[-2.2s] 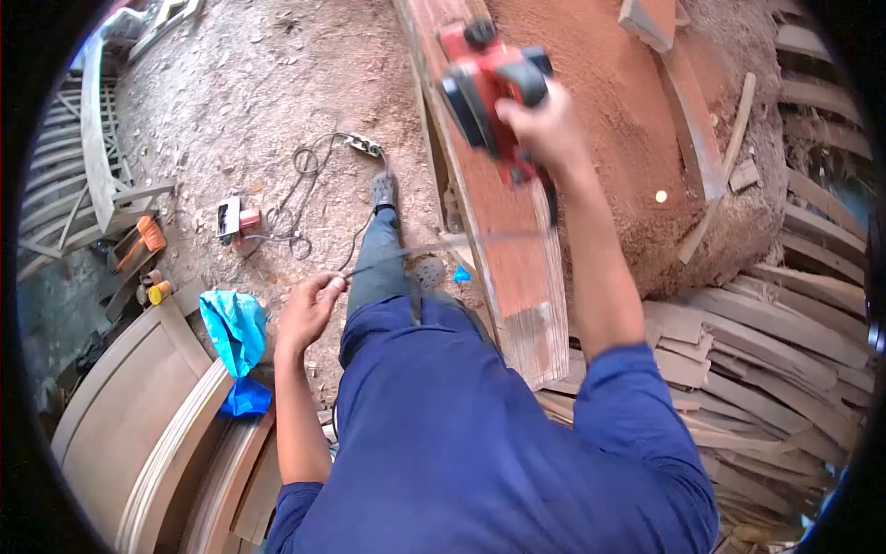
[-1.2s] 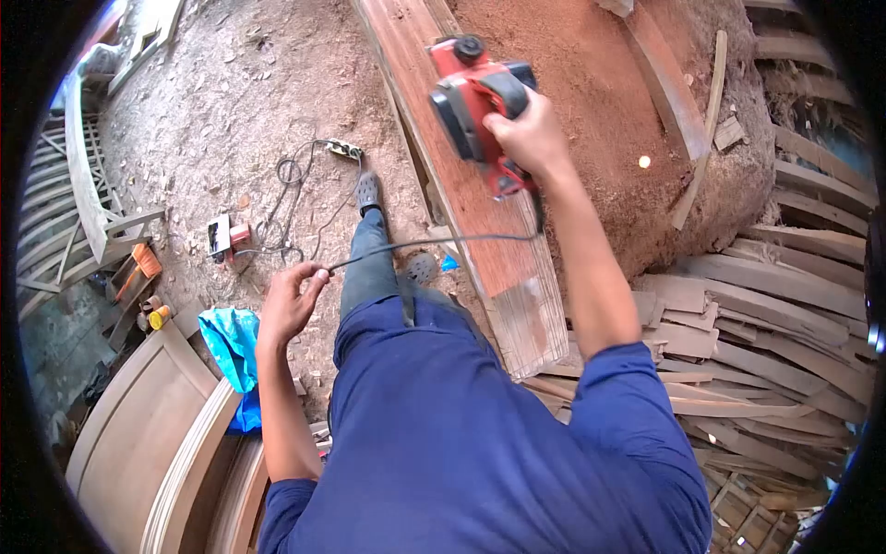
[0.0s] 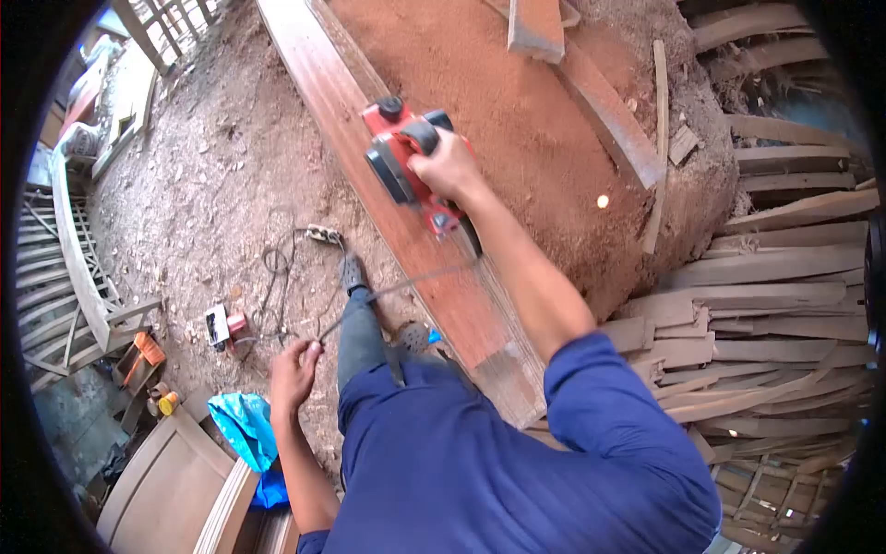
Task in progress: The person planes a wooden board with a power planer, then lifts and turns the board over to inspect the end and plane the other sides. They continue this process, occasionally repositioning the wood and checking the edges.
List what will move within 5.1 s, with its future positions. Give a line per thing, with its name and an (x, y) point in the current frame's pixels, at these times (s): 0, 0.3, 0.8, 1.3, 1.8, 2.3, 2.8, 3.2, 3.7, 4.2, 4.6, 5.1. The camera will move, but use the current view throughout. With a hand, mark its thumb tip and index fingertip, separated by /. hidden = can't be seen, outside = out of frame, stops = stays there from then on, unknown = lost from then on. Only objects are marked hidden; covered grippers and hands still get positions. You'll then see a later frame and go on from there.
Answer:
red electric planer: (411, 159) (531, 294) (566, 405) (555, 401) (545, 401) (546, 400) (542, 396) (542, 395) (533, 387) (542, 390) (544, 395) (500, 408)
long reddish wooden board with blue paint marks: (374, 187) (374, 187) (365, 204) (367, 223) (355, 247) (197, 241) (202, 200) (348, 174) (494, 141) (386, 272) (291, 220) (249, 178)
black power cord: (401, 285) (481, 370) hidden hidden hidden hidden hidden hidden hidden hidden hidden hidden
left hand: (317, 346)/(318, 346) (413, 357)/(415, 337) (489, 363)/(493, 332) (465, 366)/(462, 357) (507, 550)/(471, 496) outside outside outside outside/(614, 508) (464, 393)/(452, 382) (365, 397)/(327, 394) (272, 398)/(240, 382)
right hand: (414, 156)/(418, 140) (549, 314)/(549, 289) (574, 415)/(582, 400) (564, 415)/(570, 399) (554, 415)/(561, 395) (550, 416)/(558, 395) (543, 414)/(552, 389) (544, 415)/(551, 390) (542, 406)/(548, 393) (548, 411)/(557, 389) (550, 412)/(556, 394) (506, 424)/(516, 403)

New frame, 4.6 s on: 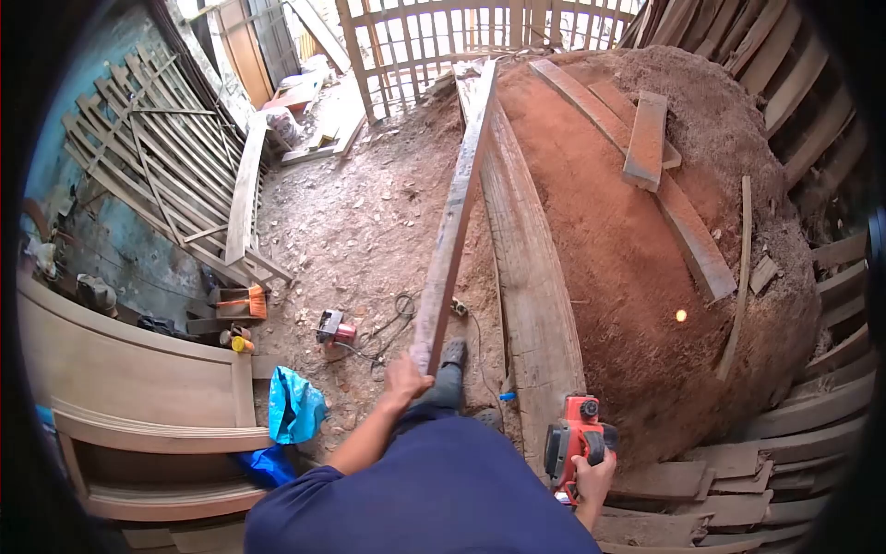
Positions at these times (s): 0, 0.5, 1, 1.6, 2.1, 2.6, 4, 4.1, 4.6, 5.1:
red electric planer: (577, 442) (534, 425) (441, 406) (420, 373) (417, 311) (375, 252) (361, 277) (369, 269) (405, 259) (403, 238)
long reddish wooden board with blue paint marks: (457, 215) (438, 198) (428, 185) (457, 176) (481, 188) (471, 188) (496, 144) (504, 152) (502, 139) (500, 125)
left hand: (431, 378)/(405, 361) (356, 352)/(341, 327) (321, 318)/(316, 301) (306, 269)/(307, 255) (309, 205)/(315, 198) (343, 143)/(351, 139) (458, 87)/(468, 88) (465, 88)/(474, 89) (472, 104)/(505, 87) (492, 125)/(511, 125)
right hand: (577, 459)/(589, 449) (532, 440)/(550, 429) (448, 414)/(455, 413) (413, 380)/(415, 384) (408, 316)/(408, 320) (365, 255)/(362, 255) (349, 270)/(345, 283) (359, 263)/(355, 277) (389, 253)/(384, 260) (415, 234)/(408, 236)

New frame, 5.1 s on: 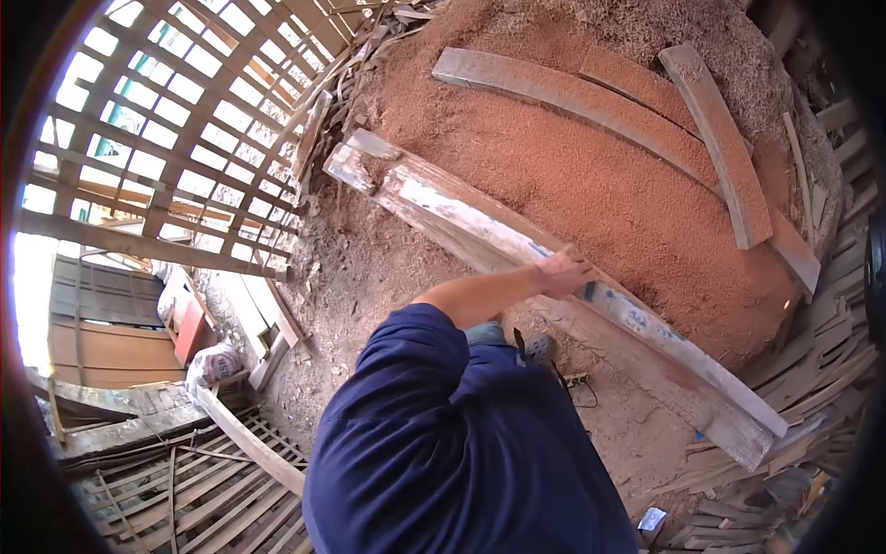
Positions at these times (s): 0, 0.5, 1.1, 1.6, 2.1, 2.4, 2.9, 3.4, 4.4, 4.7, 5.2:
red electric planer: (570, 456) (559, 454) (503, 474) (536, 474) (555, 469) (548, 471) (574, 456) (602, 439) outside outside outside
long reddish wooden board with blue paint marks: (581, 287) (603, 306) (628, 326) (632, 333) (613, 313) (592, 313) (583, 306) (563, 307) (611, 321) stops
black power cord: hidden hidden hidden hidden hidden hidden hidden hidden (549, 528) (562, 513) (617, 546)
left hand: (573, 297)/(596, 275) (590, 311)/(623, 263) (649, 374)/(673, 349) (632, 355)/(673, 328) (557, 304)/(603, 260) (577, 318)/(608, 287) (572, 333)/(613, 291) (535, 321)/(578, 279) (553, 486)/(566, 481) (593, 457)/(600, 445) (637, 502)/(639, 492)
right hand: (580, 448)/(575, 454) (557, 456)/(551, 458) (495, 472)/(495, 470) (539, 476)/(537, 475) (551, 474)/(550, 473) (542, 470)/(541, 471) (589, 463)/(589, 464) (599, 455)/(599, 456) outside outside outside

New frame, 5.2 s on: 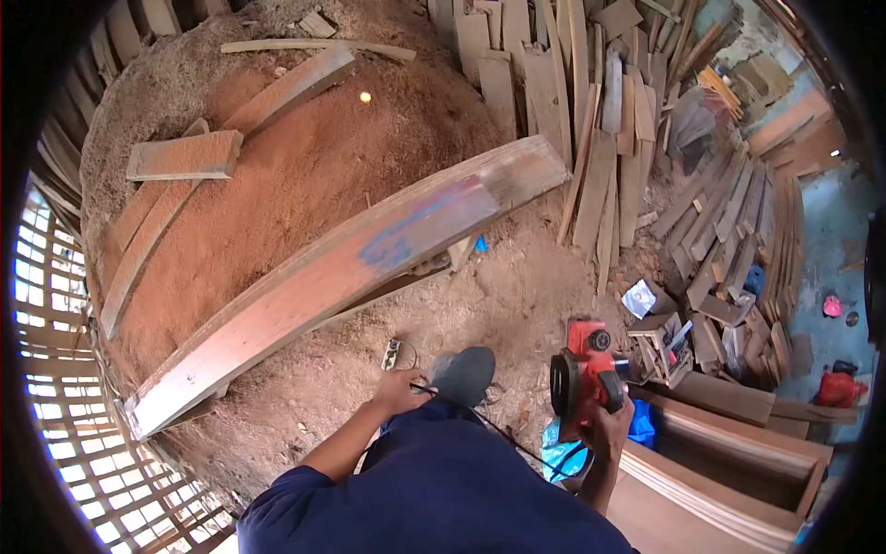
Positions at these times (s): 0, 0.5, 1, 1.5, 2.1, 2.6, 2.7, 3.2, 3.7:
red electric planer: (587, 378) (577, 196) (528, 150) (531, 148) (527, 151) (526, 152) stops
long reddish wooden board with blue paint marks: (318, 284) (318, 284) (305, 314) (288, 320) (299, 323) (263, 300) (220, 301) (198, 306) (191, 265)
black power cord: (505, 436) (555, 281) hidden hidden hidden hidden hidden hidden hidden
left hand: (435, 393)/(427, 383) (500, 303)/(469, 272) (469, 190)/(464, 254) (469, 176)/(461, 241) (487, 210)/(479, 224) (545, 134)/(486, 157) (570, 85)/(490, 106) (577, 62)/(496, 83) (580, 52)/(491, 63)
right hand: (592, 398)/(598, 393) (594, 210)/(597, 200) (547, 154)/(537, 145) (549, 147)/(537, 141) (548, 148)/(534, 142) (548, 149)/(531, 142) stops

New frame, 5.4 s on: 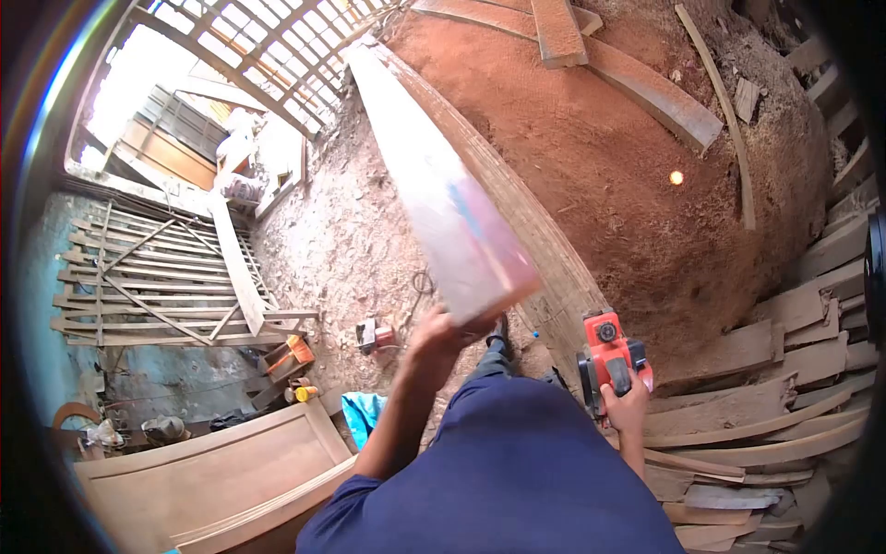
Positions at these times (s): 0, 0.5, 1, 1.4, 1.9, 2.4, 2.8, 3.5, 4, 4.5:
red electric planer: (611, 363) (637, 356) (603, 311) (537, 282) (455, 170) (411, 107) (407, 101) (487, 210) (421, 124) (391, 83)
long reddish wooden board with blue paint marks: (443, 194) (479, 178) stops
black power cord: hidden hidden (608, 416) (535, 369) (476, 264) (430, 192) (426, 187) (482, 273) (442, 197) (406, 154)
left hand: (448, 313)/(470, 297) (528, 353)/(511, 335) (555, 403)/(547, 394) (462, 348)/(445, 355) (410, 271)/(402, 288) (377, 236)/(384, 249) (386, 255)/(394, 260) (429, 292)/(430, 294) (386, 241)/(392, 246) (366, 216)/(373, 220)
right hand: (608, 386)/(617, 377) (633, 392)/(657, 382) (623, 361)/(641, 343) (552, 302)/(557, 289) (461, 172)/(468, 166) (405, 98)/(408, 96) (402, 90)/(407, 93) (492, 222)/(499, 211) (421, 116)/(426, 113) (386, 72)/(392, 76)

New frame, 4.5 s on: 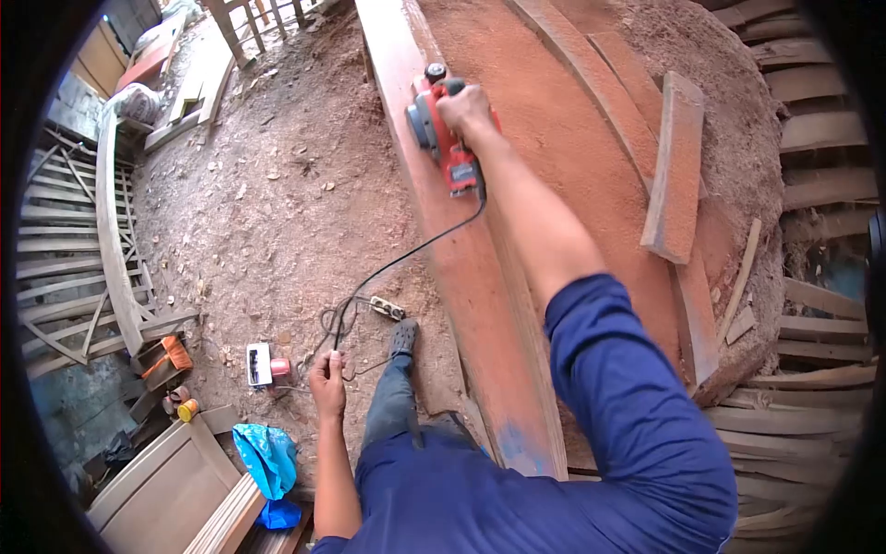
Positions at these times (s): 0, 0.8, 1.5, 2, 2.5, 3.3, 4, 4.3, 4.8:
red electric planer: (443, 125) (533, 392) (512, 339) (444, 137) (408, 49) (521, 388) (466, 267) (423, 133) (443, 229)
black power cord: (408, 255) (468, 413) (458, 389) (401, 257) (390, 199) (463, 395) (404, 334) (385, 273) (393, 328)
left hand: (336, 354)/(342, 355) (386, 425)/(385, 419) (366, 420)/(366, 415) (344, 357)/(348, 355) (360, 341)/(360, 333) (375, 428)/(379, 422) (345, 421)/(350, 416) (338, 404)/(342, 399) (335, 428)/(340, 422)
right hand: (448, 101)/(450, 109) (540, 411)/(547, 393) (522, 344)/(528, 329) (450, 111)/(453, 121) (407, 25)/(409, 34) (532, 404)/(536, 387) (473, 256)/(467, 232) (420, 103)/(423, 113) (440, 211)/(440, 204)

